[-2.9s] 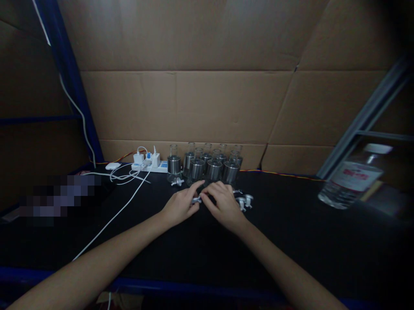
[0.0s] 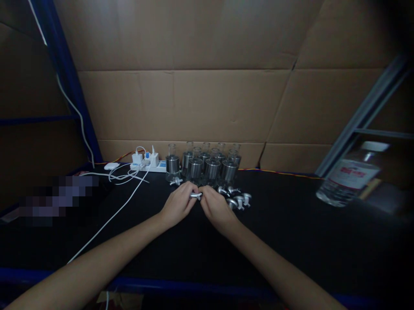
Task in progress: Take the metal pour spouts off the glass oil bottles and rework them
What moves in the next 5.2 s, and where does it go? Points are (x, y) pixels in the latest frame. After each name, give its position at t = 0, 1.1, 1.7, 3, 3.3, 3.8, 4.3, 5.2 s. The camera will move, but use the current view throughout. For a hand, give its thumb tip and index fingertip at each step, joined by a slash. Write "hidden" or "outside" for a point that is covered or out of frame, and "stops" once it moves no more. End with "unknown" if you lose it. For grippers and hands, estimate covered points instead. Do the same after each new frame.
right hand: (203, 196)/(197, 198) (202, 200)/(198, 199) (202, 199)/(197, 200) (203, 197)/(201, 197) (203, 199)/(203, 198) (204, 195)/(202, 200) (201, 192)/(204, 204) (203, 193)/(208, 209)

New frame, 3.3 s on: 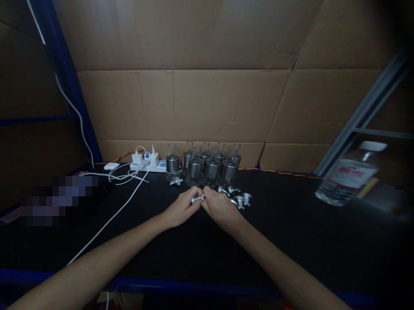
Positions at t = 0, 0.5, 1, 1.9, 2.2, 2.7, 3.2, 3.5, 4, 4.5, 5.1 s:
left hand: (202, 200)/(204, 199) (197, 201)/(200, 199) (194, 199)/(199, 198) (196, 201)/(200, 201) (197, 202)/(199, 202) (203, 201)/(199, 198) (198, 196)/(198, 195) (196, 197)/(201, 187) (197, 200)/(205, 191) (197, 199)/(205, 190) (201, 200)/(204, 199)
right hand: (203, 199)/(203, 197) (204, 195)/(203, 200) (202, 192)/(204, 204) (203, 193)/(209, 209) (205, 192)/(208, 209) (206, 190)/(210, 206) (205, 193)/(200, 196) (205, 198)/(199, 196) (204, 201)/(194, 197) stops

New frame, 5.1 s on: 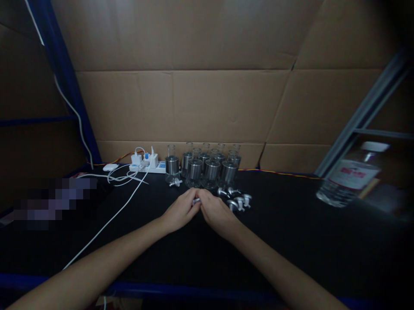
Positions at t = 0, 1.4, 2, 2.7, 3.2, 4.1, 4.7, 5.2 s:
left hand: (201, 202)/(203, 201) (203, 204)/(205, 200) (201, 200)/(205, 192) (203, 203)/(208, 196) (204, 204)/(205, 201) (200, 197)/(203, 186) (192, 194)/(198, 192) (190, 198)/(197, 201)
right hand: (203, 202)/(195, 200) (202, 204)/(195, 202) (202, 201)/(193, 198) (201, 203)/(195, 204) (203, 203)/(197, 205) (204, 192)/(199, 189) (204, 195)/(200, 193) (200, 201)/(198, 207)

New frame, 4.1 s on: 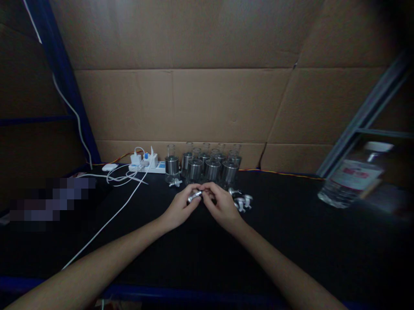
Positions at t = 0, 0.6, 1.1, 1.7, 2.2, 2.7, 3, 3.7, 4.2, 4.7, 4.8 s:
metal pour spout with black base: (193, 197) (194, 194) (194, 199) (190, 192) (191, 196) (193, 202) (193, 202) (195, 205) (197, 207) (187, 192) (183, 189)
left hand: (200, 198)/(203, 187) (192, 194)/(198, 193) (190, 199)/(197, 202) (190, 194)/(197, 185) (199, 200)/(200, 190) (200, 204)/(201, 199) (200, 205)/(200, 200) (202, 208)/(202, 202) (204, 211)/(204, 203) (194, 194)/(193, 188) (190, 190)/(190, 185)
right hand: (204, 193)/(200, 190) (204, 196)/(200, 193) (200, 202)/(198, 208) (197, 200)/(194, 205) (198, 205)/(194, 203) (192, 208)/(188, 214) (194, 206)/(192, 215) (194, 207)/(192, 214) (194, 206)/(190, 211) (196, 199)/(190, 203) (199, 196)/(192, 191)

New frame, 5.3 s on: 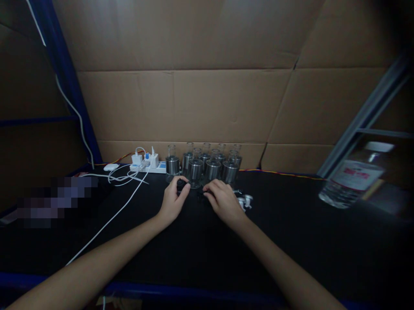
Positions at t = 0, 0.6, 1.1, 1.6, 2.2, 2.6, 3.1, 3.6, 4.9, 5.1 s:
metal pour spout with black base: (181, 185) (182, 186) (183, 186) (183, 186) (185, 187) (190, 188) (193, 188) (197, 187) (192, 190) (192, 189)
left hand: (189, 184)/(188, 182) (190, 185)/(190, 183) (191, 186)/(191, 183) (191, 185)/(190, 182) (191, 186)/(190, 181) (195, 191)/(193, 182) (197, 193)/(196, 183) (197, 194)/(197, 183) (194, 194)/(197, 183) (193, 194)/(198, 181)
right hand: (207, 192)/(204, 191) (205, 194)/(202, 196) (205, 195)/(203, 197) (208, 192)/(203, 191) (202, 193)/(196, 188) (199, 192)/(197, 187) (203, 189)/(201, 189) (204, 190)/(202, 185) (203, 191)/(198, 188) (203, 192)/(198, 189)

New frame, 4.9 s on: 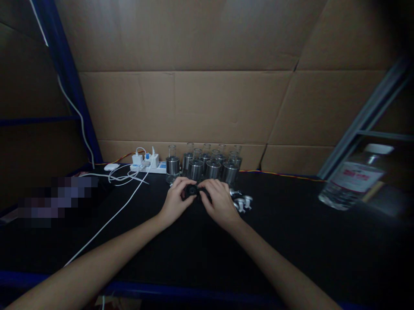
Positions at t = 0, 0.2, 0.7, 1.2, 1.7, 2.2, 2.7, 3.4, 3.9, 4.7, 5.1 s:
metal pour spout with black base: (191, 190) (192, 189) (191, 193) (190, 195) (191, 196) (191, 198) (192, 200) (192, 201) (191, 202) (190, 202) (190, 199)
left hand: (194, 194)/(197, 183) (193, 195)/(198, 182) (193, 199)/(199, 185) (196, 200)/(199, 190) (195, 202)/(198, 189) (194, 204)/(197, 194) (192, 205)/(199, 196) (194, 206)/(197, 200) (191, 207)/(194, 201) (190, 207)/(193, 202) (191, 204)/(194, 198)
right hand: (203, 192)/(198, 189) (203, 193)/(198, 189) (196, 200)/(193, 195) (195, 199)/(195, 198) (196, 200)/(195, 200) (197, 204)/(195, 205) (197, 206)/(197, 207) (199, 207)/(199, 207) (199, 208)/(200, 209) (197, 206)/(197, 207) (191, 204)/(195, 202)

